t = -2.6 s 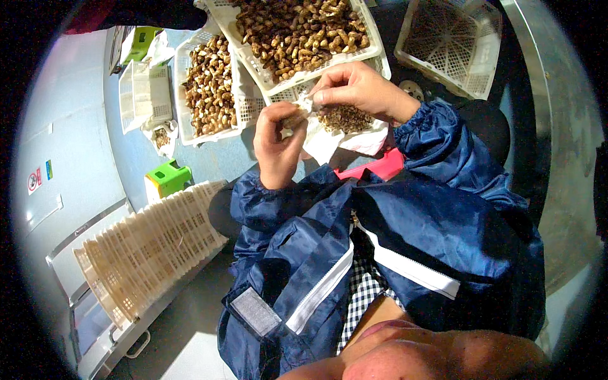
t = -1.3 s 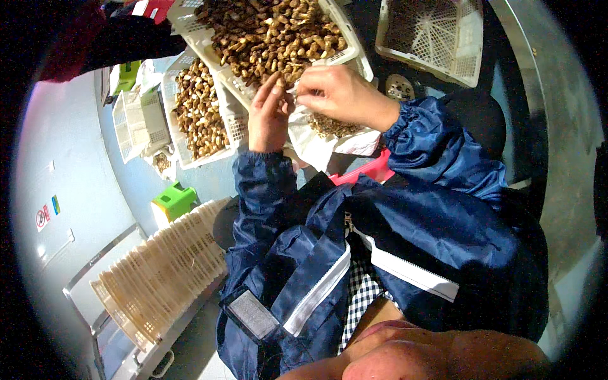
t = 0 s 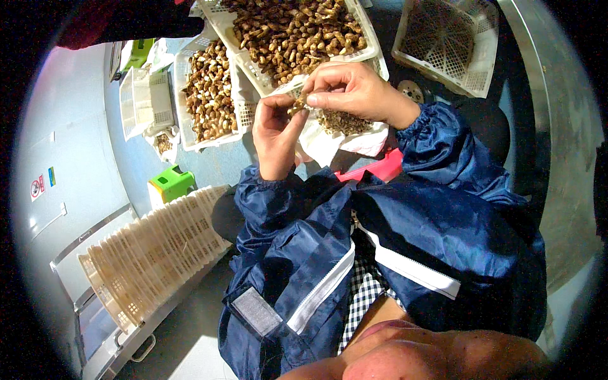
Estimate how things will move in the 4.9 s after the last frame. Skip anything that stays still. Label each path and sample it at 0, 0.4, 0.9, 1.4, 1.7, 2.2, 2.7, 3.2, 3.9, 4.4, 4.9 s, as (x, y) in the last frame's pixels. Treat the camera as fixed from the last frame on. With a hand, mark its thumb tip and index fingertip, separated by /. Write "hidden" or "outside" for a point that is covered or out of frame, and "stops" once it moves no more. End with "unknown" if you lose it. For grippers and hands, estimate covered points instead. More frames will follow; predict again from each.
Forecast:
small paring knife: hidden hidden hidden hidden hidden (310, 100) (312, 105) (312, 100) (303, 82) (308, 83) (307, 85)
brown mushroom: (296, 104) (296, 107) (297, 105) (297, 108) (296, 110) (234, 122) hidden hidden hidden hidden hidden
left hand: (305, 112)/(292, 100) (307, 115)/(290, 101) (305, 112)/(295, 97) (305, 111)/(293, 101) (303, 112)/(292, 106) (251, 112)/(238, 106) (291, 55)/(288, 40) (294, 58)/(289, 47) (291, 98)/(283, 88) (299, 102)/(289, 91) (295, 104)/(289, 93)
right hand: (312, 100)/(311, 95) (313, 104)/(313, 96) (314, 102)/(321, 97) (312, 104)/(318, 100) (310, 104)/(315, 103) (316, 106)/(325, 108) (321, 108)/(325, 104) (325, 104)/(331, 99) (314, 91)/(323, 86) (316, 89)/(324, 90) (316, 92)/(325, 91)

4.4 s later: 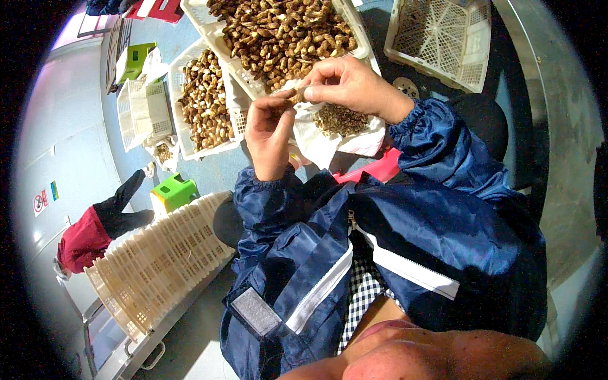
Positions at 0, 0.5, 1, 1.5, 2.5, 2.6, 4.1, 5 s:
brown mushroom: (291, 98) (291, 100) (286, 105) (294, 106) (297, 125) (295, 127) hidden hidden
brown mushroom: hidden hidden hidden hidden hidden hidden (293, 79) (294, 97)
left hand: (291, 109)/(280, 98) (287, 110)/(280, 100) (287, 115)/(281, 104) (292, 114)/(291, 106) (288, 114)/(298, 111) (280, 112)/(291, 110) (291, 88)/(295, 73) (297, 106)/(294, 87)
right hand: (306, 95)/(314, 95) (307, 97)/(316, 96) (305, 102)/(307, 101) (305, 105)/(311, 102) (310, 101)/(310, 98) (315, 101)/(314, 97) (310, 83)/(319, 76) (311, 93)/(310, 91)

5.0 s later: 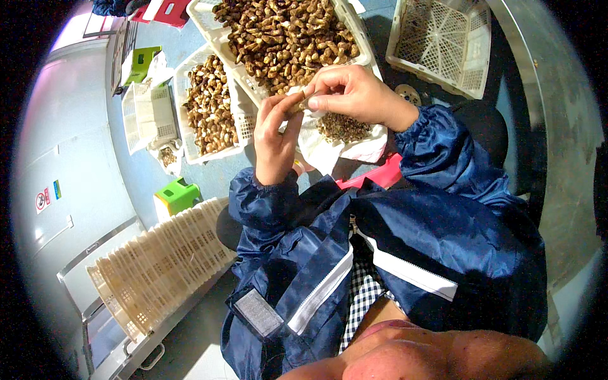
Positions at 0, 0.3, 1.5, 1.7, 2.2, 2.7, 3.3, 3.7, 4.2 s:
small paring knife: (303, 97) (298, 96) (301, 107) (302, 111) (301, 119) (311, 104) (300, 104) (303, 102) (296, 98)
brown mushroom: (297, 104) (297, 104) (300, 122) (297, 134) hidden hidden hidden hidden hidden
brown mushroom: hidden hidden hidden hidden hidden (282, 84) (295, 114) stops
left hand: (300, 113)/(298, 95) (296, 108)/(297, 93) (291, 112)/(300, 112) (285, 117)/(293, 119) (270, 78)/(268, 80) (277, 77)/(279, 77) (292, 121)/(294, 109) (301, 117)/(300, 108) (293, 116)/(295, 104)
right hand: (314, 100)/(312, 99) (310, 100)/(316, 100) (310, 112)/(315, 111) (313, 113)/(311, 111) (316, 121)/(325, 114) (323, 108)/(327, 103) (312, 112)/(316, 108) (313, 104)/(316, 104) (307, 100)/(309, 104)

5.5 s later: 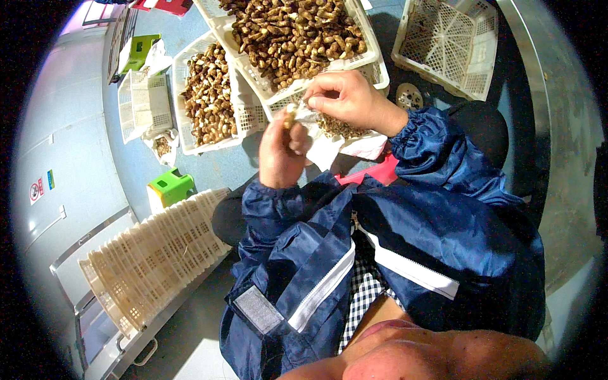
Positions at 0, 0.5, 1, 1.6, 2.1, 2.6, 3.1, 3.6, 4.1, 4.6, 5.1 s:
small paring knife: (301, 103) (295, 114) (305, 106) (312, 100) (312, 102) (327, 91) (318, 96) (309, 101) (307, 101) (304, 101) (301, 108)
brown mushroom: hidden hidden hidden hidden hidden (304, 57) (298, 107) (305, 114) (300, 112) (304, 121) (303, 128)
left hand: (280, 111)/(289, 115) (226, 65)/(224, 57) (284, 40)/(279, 34) (279, 37)/(270, 35) (282, 20)/(275, 19) (293, 45)/(300, 43) (296, 117)/(300, 96) (307, 121)/(309, 102) (298, 118)/(305, 99) (294, 117)/(304, 103) (291, 118)/(306, 108)
right hand: (315, 102)/(316, 98) (316, 114)/(324, 108) (319, 113)/(324, 103) (319, 106)/(327, 104) (332, 101)/(338, 102) (337, 90)/(343, 88) (315, 110)/(321, 105) (318, 103)/(321, 103) (312, 112)/(318, 108) (312, 101)/(317, 104) (313, 108)/(316, 109)

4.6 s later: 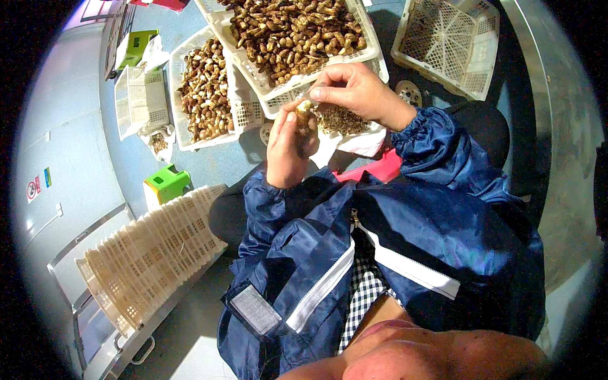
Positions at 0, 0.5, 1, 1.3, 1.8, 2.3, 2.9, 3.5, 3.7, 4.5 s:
small paring knife: (304, 96) (301, 103) (307, 107) (305, 106) (305, 104) (300, 108) (300, 87) (307, 93) stops
brown mushroom: (303, 117) (302, 124) (222, 105) hidden hidden hidden hidden hidden hidden hidden
brown mushroom: hidden hidden hidden hidden hidden hidden (295, 98) (293, 114) (293, 112) (299, 109)
left hand: (293, 113)/(304, 99) (290, 113)/(306, 103) (205, 121)/(218, 104) (242, 60)/(233, 54) (259, 49)/(252, 32) (259, 50)/(256, 36) (289, 108)/(284, 98) (303, 116)/(286, 110) (304, 115)/(287, 110) (298, 125)/(294, 117)
right hand: (312, 96)/(317, 99) (312, 103)/(316, 105) (314, 110)/(323, 110) (315, 108)/(324, 105) (319, 108)/(328, 103) (316, 108)/(325, 103) (314, 89)/(322, 86) (320, 94)/(321, 90) (319, 95)/(319, 92) (313, 96)/(317, 99)

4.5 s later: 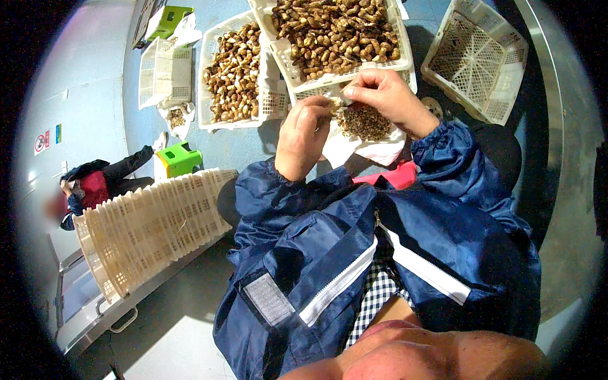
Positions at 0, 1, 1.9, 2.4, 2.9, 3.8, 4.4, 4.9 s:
small paring knife: (337, 91) (329, 102) (330, 102) (340, 96) (336, 104) hidden hidden hidden
brown mushroom: (332, 105) (327, 110) (328, 111) (331, 113) (273, 106) hidden hidden hidden
left hand: (327, 120)/(326, 111) (321, 127)/(323, 122) (324, 114)/(328, 101) (322, 110)/(330, 100) (262, 102)/(273, 97) (276, 43)/(273, 41) (265, 29)/(261, 31) (253, 42)/(250, 42)
right hand: (346, 95)/(348, 99) (342, 101)/(349, 108) (342, 103)/(346, 105) (343, 94)/(345, 100) (348, 105)/(355, 103) (384, 13)/(389, 19) outside outside

